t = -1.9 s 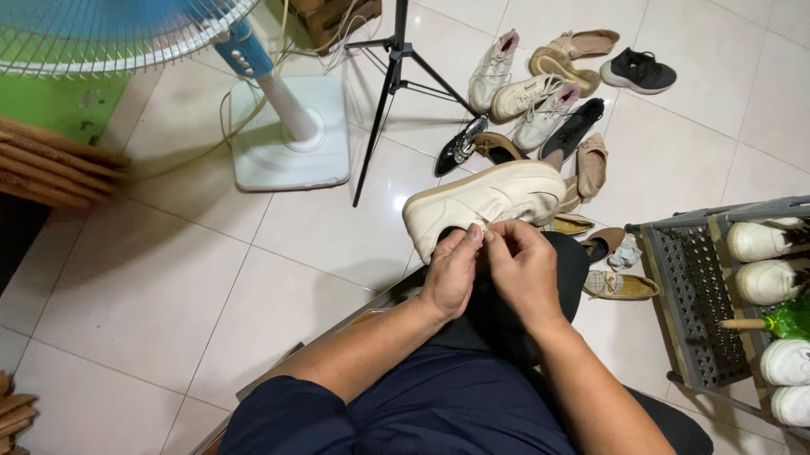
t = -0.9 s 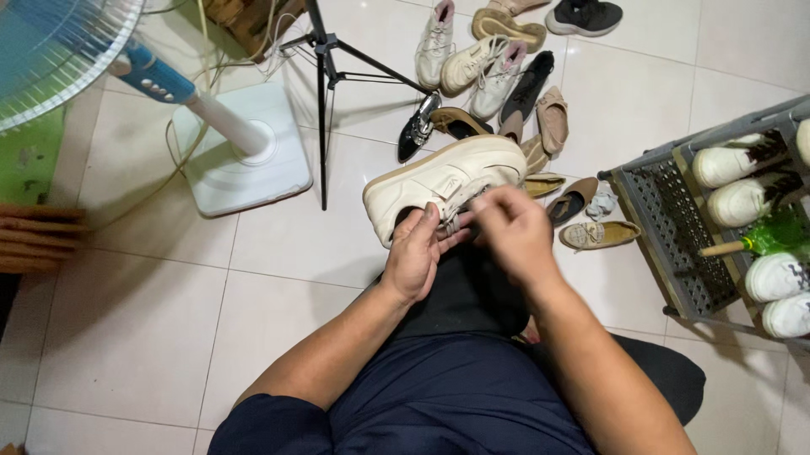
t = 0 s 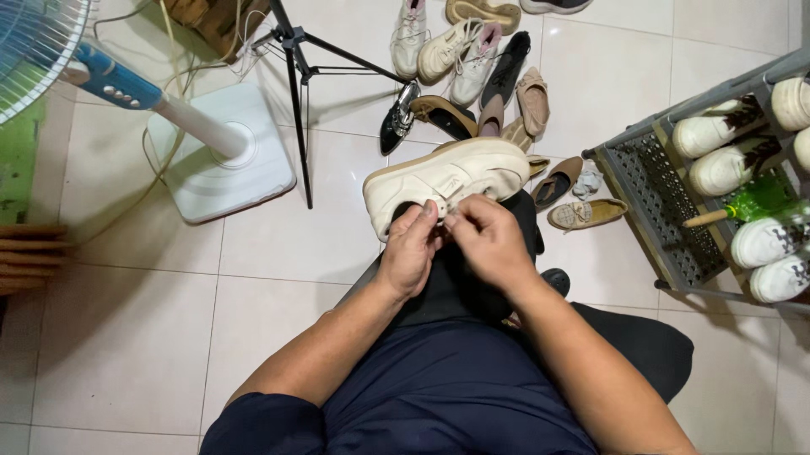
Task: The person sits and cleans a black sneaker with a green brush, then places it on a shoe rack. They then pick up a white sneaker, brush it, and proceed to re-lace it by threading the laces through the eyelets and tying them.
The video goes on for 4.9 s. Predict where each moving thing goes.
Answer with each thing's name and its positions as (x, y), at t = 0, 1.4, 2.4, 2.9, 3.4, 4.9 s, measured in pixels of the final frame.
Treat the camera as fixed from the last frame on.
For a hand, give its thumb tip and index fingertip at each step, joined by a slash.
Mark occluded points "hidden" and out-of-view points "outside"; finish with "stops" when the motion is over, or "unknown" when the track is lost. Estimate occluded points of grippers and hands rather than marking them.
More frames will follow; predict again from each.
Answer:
cream white sneaker: (445, 181) (448, 173) (496, 216) (501, 214) (501, 218) (501, 223)
white shoelace: (449, 214) (471, 202) (489, 176) (492, 233) (491, 236) (489, 243)
left hand: (427, 200)/(449, 209) (418, 186)/(443, 189) (448, 203)/(478, 210) (471, 227)/(491, 221) (474, 233)/(489, 232) (478, 230)/(488, 240)
right hand: (448, 218)/(455, 223) (523, 203)/(516, 221) (577, 140)/(569, 117) (509, 236)/(502, 219) (500, 240)/(507, 235) (503, 240)/(512, 237)

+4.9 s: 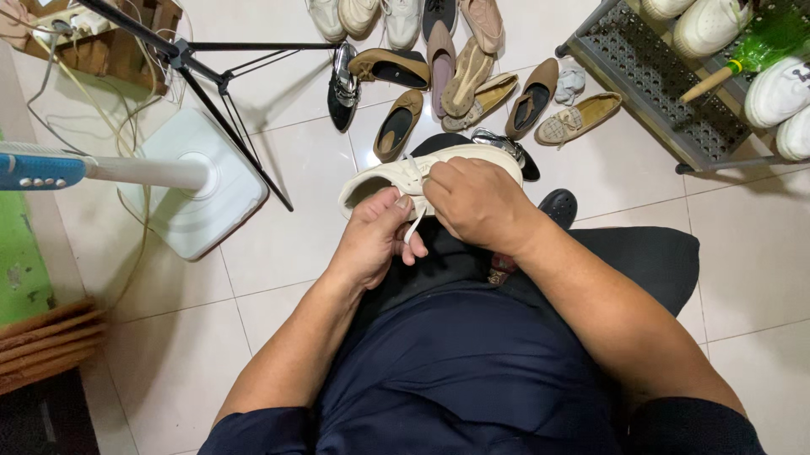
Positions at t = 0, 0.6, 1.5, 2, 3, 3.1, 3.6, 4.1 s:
white shoelace: (419, 209) (417, 208) (425, 204) (426, 204) (453, 197) (481, 163) (583, 146) (440, 175)
left hand: (408, 197)/(425, 202) (407, 195)/(423, 201) (405, 196)/(420, 204) (410, 198)/(423, 206) (401, 196)/(416, 204) (399, 197)/(415, 204) (403, 196)/(418, 201) (389, 188)/(405, 191)
right hand: (436, 199)/(439, 195) (444, 201)/(427, 190) (454, 177)/(449, 171) (452, 195)/(440, 181) (496, 191)/(487, 183) (544, 129)/(532, 127) (701, 84)/(679, 79) (590, 105)/(597, 75)

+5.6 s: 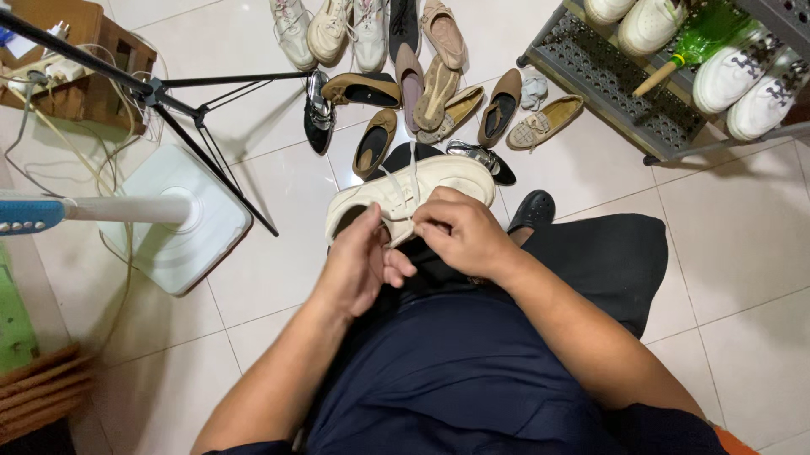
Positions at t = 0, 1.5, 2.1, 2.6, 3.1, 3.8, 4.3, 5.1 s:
cream white sneaker: (410, 197) (413, 86) (375, 53) (432, 111) (438, 123) (448, 121) (430, 102) (430, 92)
white shoelace: (415, 200) (430, 189) (446, 200) (443, 153) (459, 162) (459, 169) (445, 194) (451, 204)
left hand: (374, 211)/(401, 218) (347, 90)/(372, 96) (317, 77)/(343, 74) (391, 139)/(420, 148) (398, 143)/(419, 149) (407, 139)/(432, 148) (382, 118)/(408, 128) (374, 110)/(394, 111)
right hand: (417, 230)/(415, 225) (459, 276)/(439, 244) (478, 278)/(445, 256) (447, 152)/(455, 139) (481, 185)/(479, 179) (463, 194)/(468, 178) (457, 258)/(456, 250) (475, 292)/(478, 290)

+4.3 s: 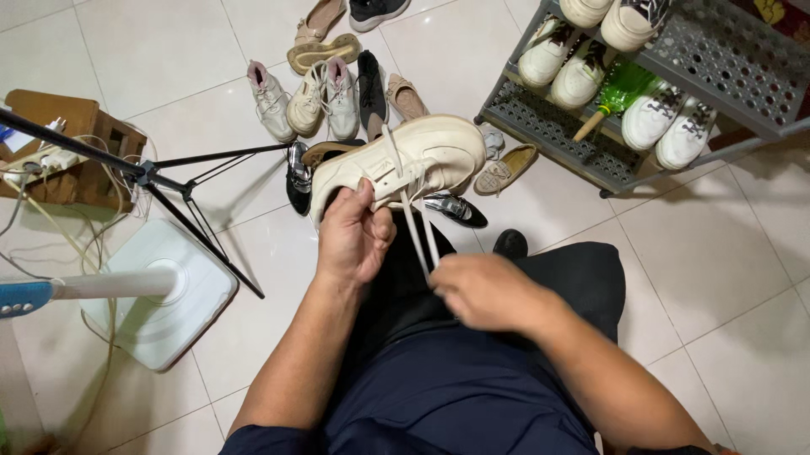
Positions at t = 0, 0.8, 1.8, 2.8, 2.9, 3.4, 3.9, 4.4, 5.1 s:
cream white sneaker: (400, 162) (400, 153) (426, 172) (427, 176) (423, 179) (423, 180) (397, 166) (387, 170) (419, 199)
white shoelace: (420, 238) (429, 246) (437, 204) (452, 199) (457, 197) (465, 203) (464, 218) (474, 216) (417, 179)
left hand: (360, 177)/(383, 184) (353, 171)/(371, 171) (396, 194)/(422, 204) (400, 196)/(414, 207) (398, 195)/(410, 207) (402, 196)/(416, 203) (385, 185)/(394, 196) (379, 187)/(387, 196) (364, 202)/(382, 202)
right hand: (436, 293)/(435, 287) (459, 326)/(462, 324) (444, 205)/(442, 199) (502, 184)/(490, 189) (503, 185)/(489, 183) (496, 190)/(486, 198) (509, 212)/(496, 222) (549, 219)/(528, 215) (547, 38)/(537, 44)

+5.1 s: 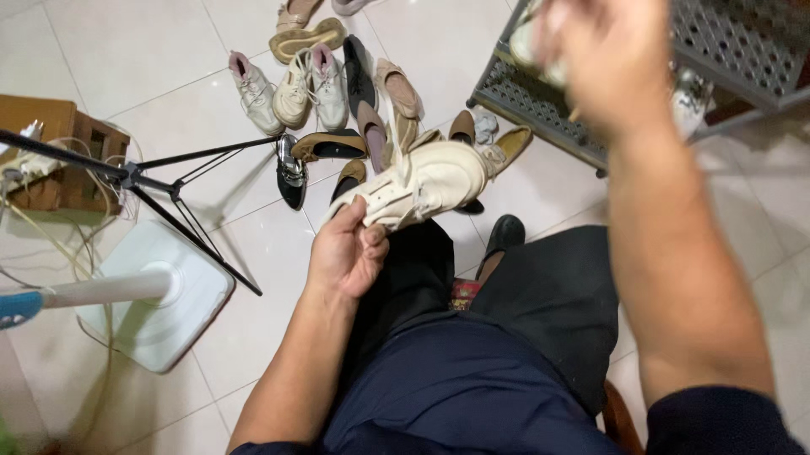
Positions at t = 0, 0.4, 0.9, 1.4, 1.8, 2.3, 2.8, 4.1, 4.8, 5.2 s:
cream white sneaker: (411, 190) (391, 204) (397, 210) (396, 215) (401, 214) (399, 209) (402, 210) (415, 203) (409, 206) (411, 213)
white shoelace: (409, 171) (419, 211) (421, 221) (428, 208) (429, 221) (427, 216) (436, 181) (451, 163) (433, 194) (442, 167)
left hand: (353, 194)/(373, 194) (352, 215)/(372, 214) (376, 225)/(392, 229) (377, 228)/(391, 231) (382, 230)/(397, 233) (378, 225)/(392, 228) (376, 222)/(395, 222) (386, 223)/(399, 229) stops
right hand: (548, 14)/(537, 21) (431, 216)/(426, 209) (425, 220)/(426, 221) (461, 196)/(457, 200) (435, 219)/(437, 226) (430, 230)/(433, 222) (467, 195)/(459, 187) (466, 59)/(470, 55) (440, 222)/(446, 230) (482, 123)/(479, 106)

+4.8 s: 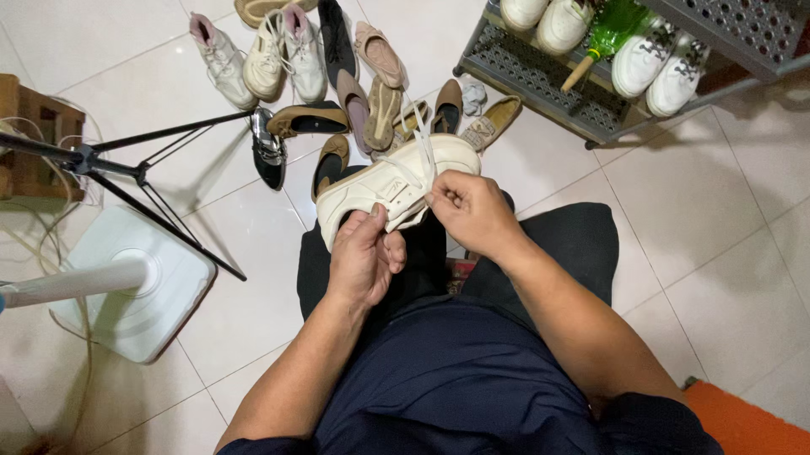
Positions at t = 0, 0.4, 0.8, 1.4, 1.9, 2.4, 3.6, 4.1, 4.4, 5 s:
cream white sneaker: (397, 183) (400, 192) (396, 178) (392, 182) (396, 186) (395, 183) (386, 172) (384, 166) (388, 175) (393, 174)
white shoelace: (423, 171) (432, 140) (416, 187) (419, 199) (423, 223) (417, 221) (412, 195) (406, 193) (407, 198) (411, 202)
left hand: (375, 203)/(391, 209) (378, 206)/(394, 211) (368, 199)/(384, 202) (363, 200)/(380, 200) (362, 197)/(377, 199) (359, 190)/(374, 193) (348, 186)/(366, 182) (349, 187)/(368, 186) (360, 190)/(374, 189) (352, 192)/(370, 193)
right hand: (431, 200)/(437, 208) (474, 90)/(470, 70) (425, 192)/(426, 193) (435, 204)/(435, 200) (434, 239)/(436, 242) (424, 264)/(427, 267) (420, 222)/(431, 212) (414, 200)/(422, 192) (414, 205)/(420, 208) (421, 209)/(430, 201)

